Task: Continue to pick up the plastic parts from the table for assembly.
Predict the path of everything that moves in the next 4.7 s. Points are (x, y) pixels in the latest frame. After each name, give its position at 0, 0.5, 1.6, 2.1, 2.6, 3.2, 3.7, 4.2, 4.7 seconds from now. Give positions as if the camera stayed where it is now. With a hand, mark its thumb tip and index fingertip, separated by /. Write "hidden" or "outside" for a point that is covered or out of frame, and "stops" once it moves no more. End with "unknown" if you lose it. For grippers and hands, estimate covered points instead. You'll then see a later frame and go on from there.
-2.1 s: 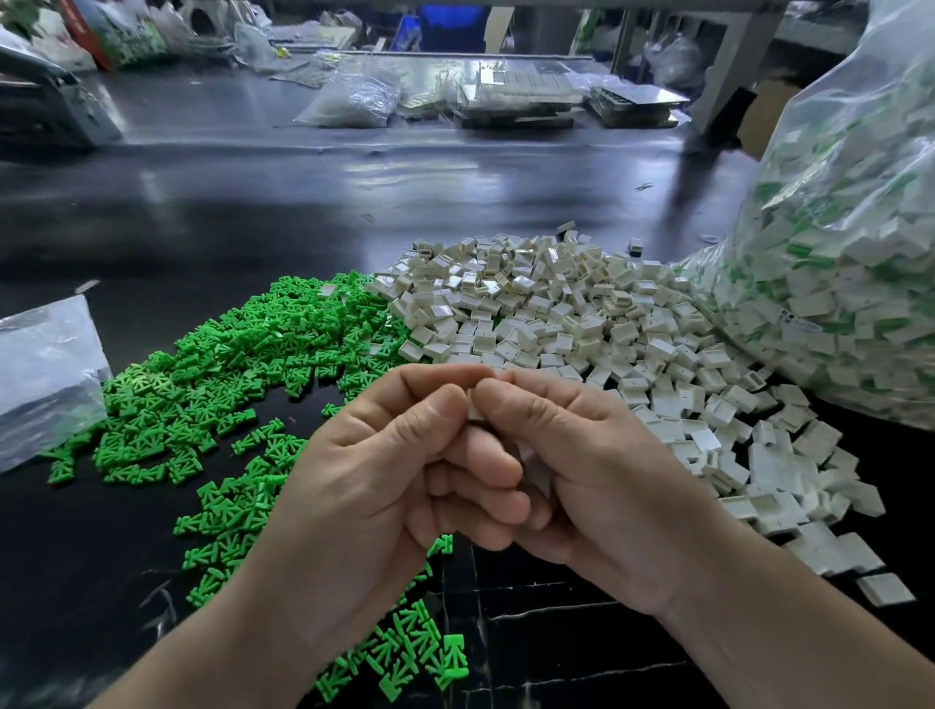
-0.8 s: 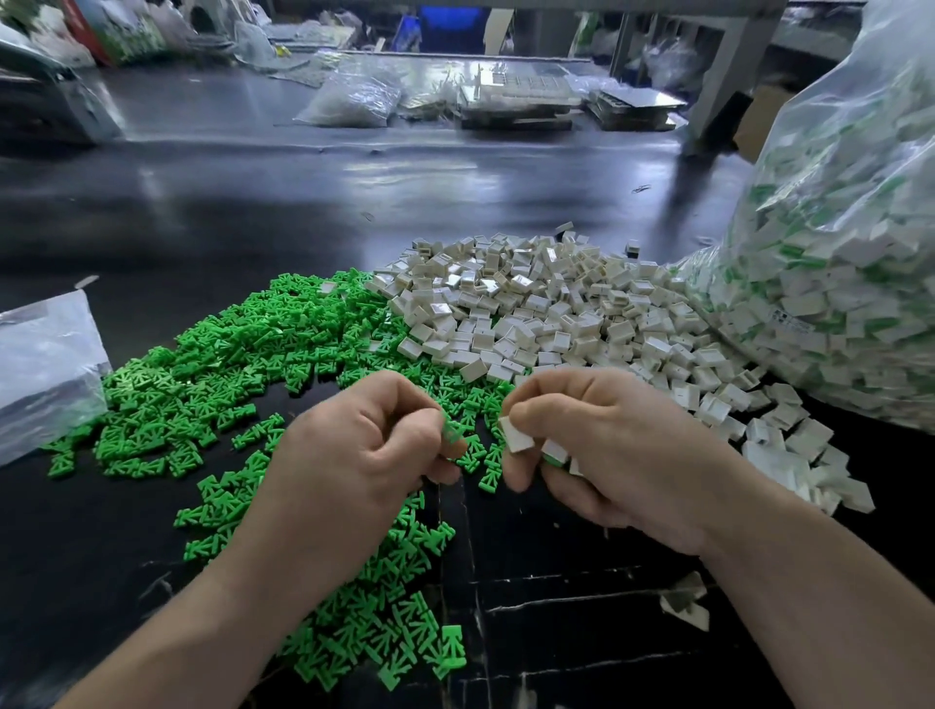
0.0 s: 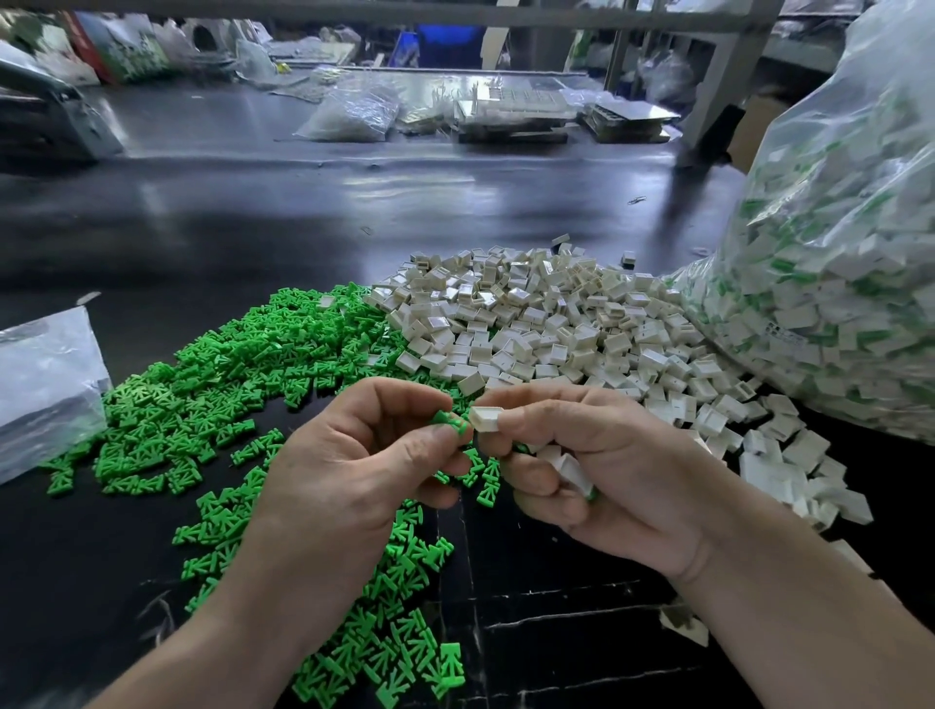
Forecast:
white plastic cap: (486, 418) (474, 426) (478, 441) hidden hidden (610, 382) hidden hidden hidden
green plastic clip: (451, 422) (456, 423) (467, 445) hidden hidden (607, 378) hidden hidden hidden
handful of assembled green-and-white parts: (570, 471) (559, 482) (543, 484) hidden hidden (616, 433) hidden hidden hidden
left hand: (451, 440)/(450, 411) (458, 423)/(460, 409) (462, 425)/(490, 420) (466, 440)/(495, 432) (472, 433)/(479, 421) (408, 394)/(428, 385) (496, 504)/(460, 457) (483, 514)/(472, 473) (443, 511)/(462, 492)
right hand: (494, 437)/(470, 418) (470, 432)/(465, 427) (482, 433)/(486, 466) (474, 442)/(447, 480) (457, 426)/(436, 465) (594, 354)/(590, 366) (522, 472)/(541, 453) (526, 442)/(550, 469) (500, 442)/(488, 443)

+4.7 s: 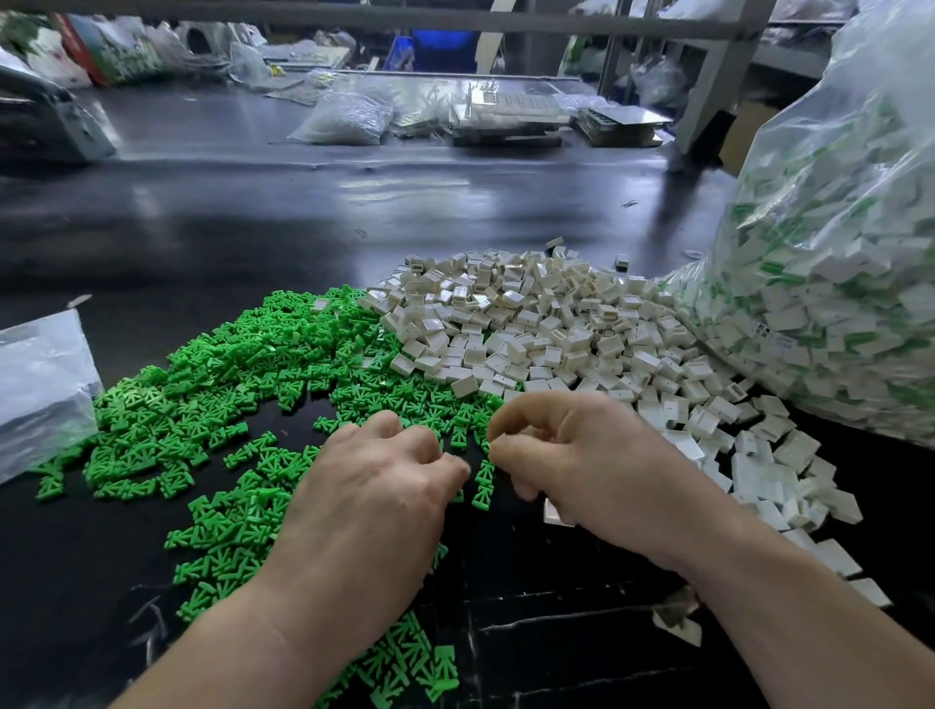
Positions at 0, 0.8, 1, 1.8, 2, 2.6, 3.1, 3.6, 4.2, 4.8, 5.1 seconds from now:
white plastic cap: hidden (485, 416) (477, 417) (477, 433) (477, 416) (459, 428) hidden hidden (469, 421) hidden hidden
handful of assembled green-and-white parts: hidden (543, 483) (540, 486) (536, 470) (539, 454) (531, 492) (531, 497) (526, 504) (534, 481) hidden hidden
left hand: (437, 512)/(456, 494) (457, 448)/(442, 442) (448, 427)/(440, 415) (447, 428)/(446, 423) (435, 428)/(445, 413) (450, 422)/(477, 407) (464, 438)/(485, 414) (461, 437)/(477, 413) (432, 428)/(462, 415) (507, 516)/(497, 464) (481, 522)/(476, 510)
right hand: (493, 444)/(481, 444) (460, 443)/(463, 426) (463, 438)/(457, 430) (472, 414)/(476, 447) (480, 408)/(480, 433) (464, 428)/(462, 457) (463, 439)/(430, 452) (457, 437)/(434, 461) (472, 423)/(488, 454) (529, 407)/(517, 385) (499, 450)/(494, 437)

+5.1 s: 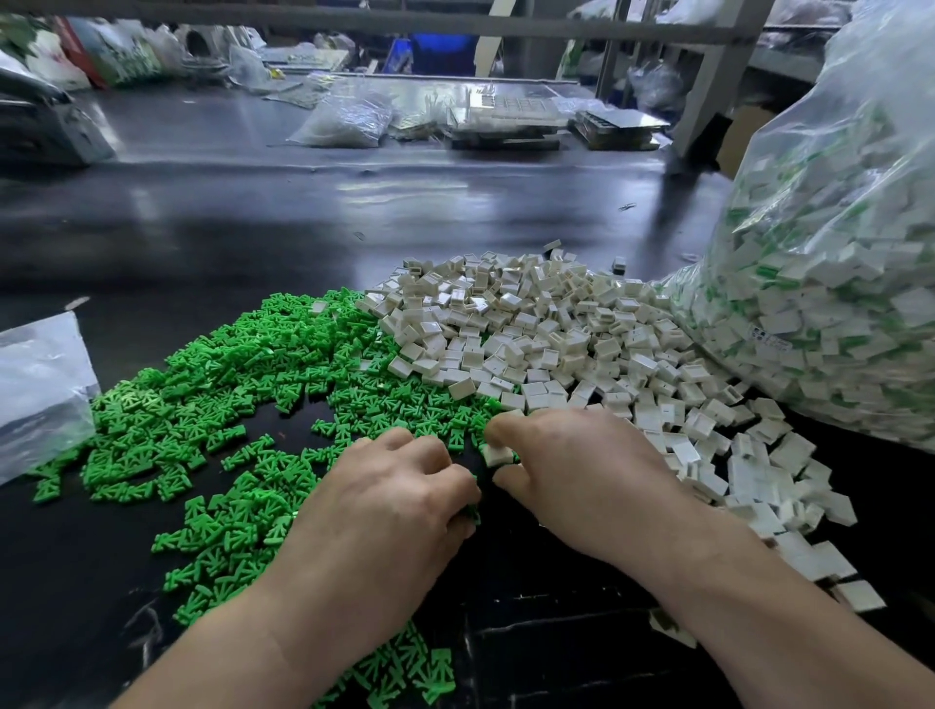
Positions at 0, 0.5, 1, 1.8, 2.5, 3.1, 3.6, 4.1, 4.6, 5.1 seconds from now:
white plastic cap: (497, 455) (488, 424) (455, 441) (445, 435) hidden hidden hidden (456, 440) hidden hidden
green plastic clip: (472, 513) (445, 438) (437, 427) (433, 432) (444, 434) (414, 471) (384, 508) (444, 435) hidden hidden
handful of assembled green-and-white parts: hidden hidden hidden hidden hidden hidden (452, 555) (508, 501) (601, 413) (575, 437)
left hand: (478, 525)/(473, 513) (426, 420)/(448, 437) (409, 415)/(438, 435) (413, 422)/(443, 444) (434, 433)/(453, 462) (360, 378)/(471, 480) (360, 355)/(478, 439) (457, 454)/(453, 427) (456, 454)/(437, 432) (480, 530)/(466, 503)
right hand: (497, 453)/(491, 439) (483, 421)/(498, 460) (456, 450)/(442, 467) (446, 442)/(438, 468) (449, 427)/(447, 458) (373, 499)/(379, 566) (386, 476)/(389, 526) (453, 420)/(456, 464) (552, 379)/(545, 353) (505, 464)/(533, 466)

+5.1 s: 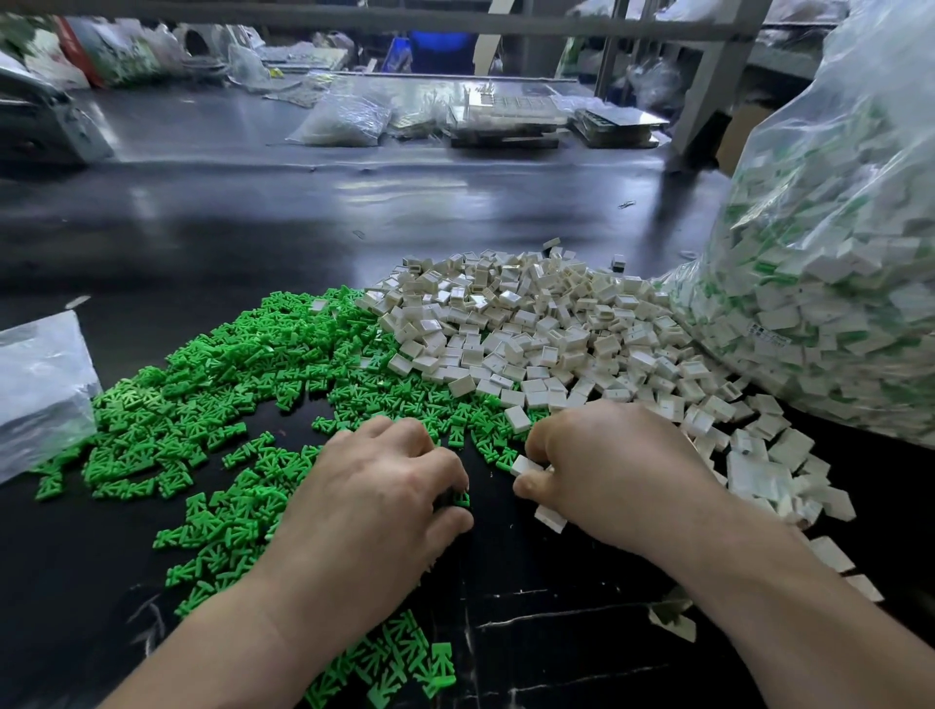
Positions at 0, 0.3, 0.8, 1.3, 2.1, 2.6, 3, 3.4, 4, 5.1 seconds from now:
white plastic cap: (526, 468) (516, 437) (483, 430) (486, 430) (491, 430) (491, 428) (487, 425) (488, 424) (454, 442) (455, 430)
green plastic clip: (462, 497) (457, 471) (446, 411) (459, 432) (442, 414) (438, 413) (454, 432) (456, 430) (447, 424) (442, 429)
handful of assembled green-and-white parts: (574, 432) (559, 446) (536, 467) (531, 476) (539, 468) (544, 466) (547, 465) (542, 465) (503, 481) (526, 494)
left hand: (480, 525)/(466, 499) (467, 471)/(453, 490) (438, 435)/(452, 388) (446, 442)/(474, 405) (427, 429)/(438, 409) (422, 426)/(435, 414) (441, 435)/(452, 430) (445, 444)/(455, 428) (438, 435)/(446, 423) (445, 420)/(478, 410)
right hand: (505, 460)/(533, 463) (510, 430)/(528, 452) (494, 432)/(465, 441) (466, 411)/(443, 429) (472, 408)/(484, 441) (463, 418)/(460, 440) (471, 415)/(467, 436) (490, 419)/(485, 429) (454, 430)/(454, 454) (459, 428)/(457, 464)

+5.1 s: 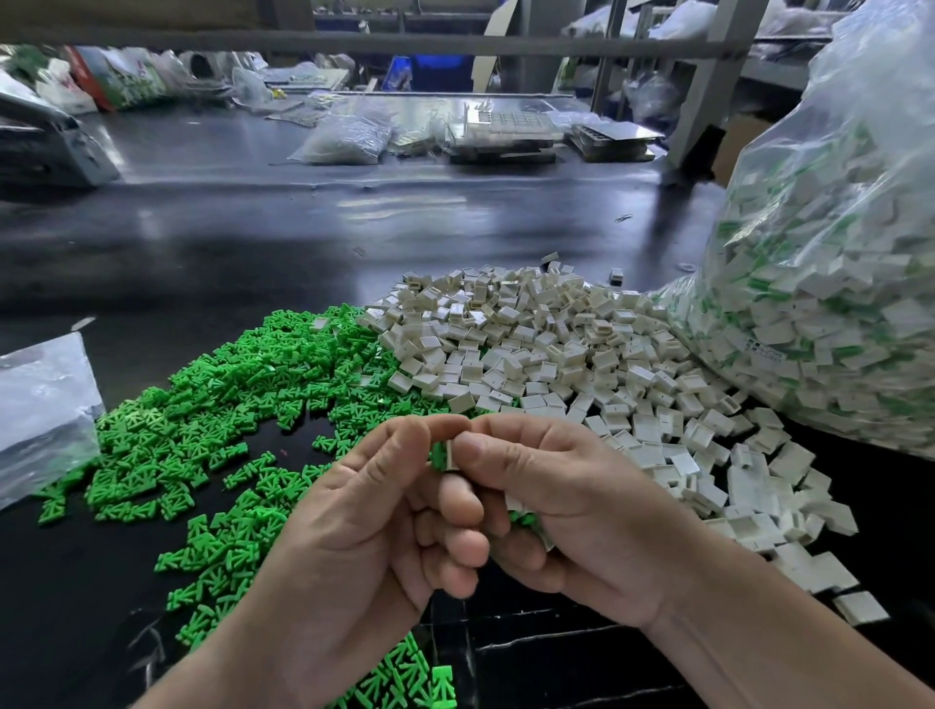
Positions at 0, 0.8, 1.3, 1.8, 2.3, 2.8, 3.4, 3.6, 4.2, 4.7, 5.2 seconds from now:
white plastic cap: (451, 455) (497, 434) (526, 420) hidden hidden hidden hidden hidden hidden hidden hidden
green plastic clip: (438, 455) (489, 433) (518, 420) hidden hidden hidden hidden hidden hidden hidden hidden
white plastic cap: hidden hidden hidden (551, 532) (547, 528) (496, 476) (474, 479) (471, 466) (483, 448) (493, 439) (481, 449)
handful of assembled green-and-white parts: (523, 516) (521, 509) (563, 465) hidden hidden hidden (533, 507) (535, 503) (527, 486) (543, 475) (536, 486)
left hand: (440, 446)/(475, 432) (468, 454)/(468, 440) (454, 459)/(436, 444) (427, 529)/(420, 487) (443, 523)/(422, 505) (430, 482)/(419, 498) (476, 489)/(480, 459) (496, 482)/(483, 454) (473, 501)/(450, 488) (457, 542)/(438, 526) (453, 492)/(441, 459)
right hand: (457, 451)/(454, 487) (455, 442)/(470, 504) (510, 422)/(515, 429) (529, 418)/(531, 412) (543, 539)/(592, 538) (499, 465)/(505, 502) (465, 462)/(470, 499) (464, 447)/(467, 490) (472, 422)/(482, 464) (484, 418)/(501, 443) (467, 438)/(479, 459)

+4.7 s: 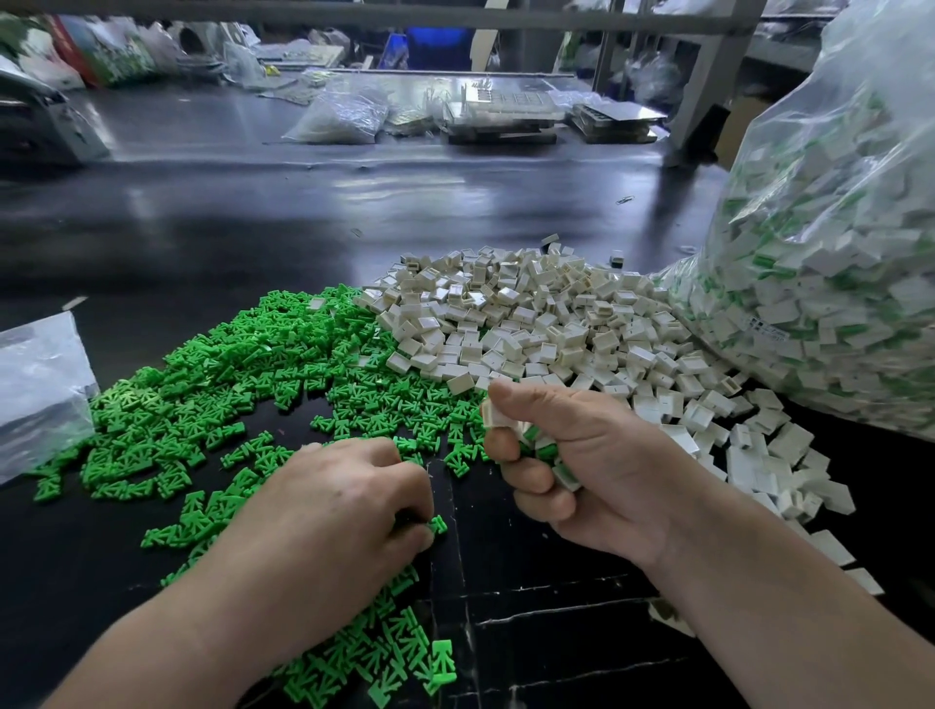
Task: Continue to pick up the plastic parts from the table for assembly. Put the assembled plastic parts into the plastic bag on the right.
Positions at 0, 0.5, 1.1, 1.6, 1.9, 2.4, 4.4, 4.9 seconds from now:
white plastic cap: (495, 415) (482, 427) (462, 435) (467, 440) hidden hidden hidden hidden
green plastic clip: hidden (441, 433) (447, 432) (455, 442) (454, 457) hidden hidden hidden
handful of assembled green-and-white parts: (545, 452) (538, 464) (535, 485) (533, 488) (529, 495) (477, 529) hidden hidden
left hand: (457, 519)/(438, 504) (454, 468)/(442, 437) (431, 445)/(448, 427) (453, 437)/(482, 418) (462, 450)/(483, 435) (374, 372)/(441, 404) unknown
right hand: (486, 394)/(502, 420) (468, 415)/(480, 436) (456, 437)/(452, 447) (463, 437)/(462, 475) (462, 448)/(457, 477) (409, 474)/(418, 511) unknown

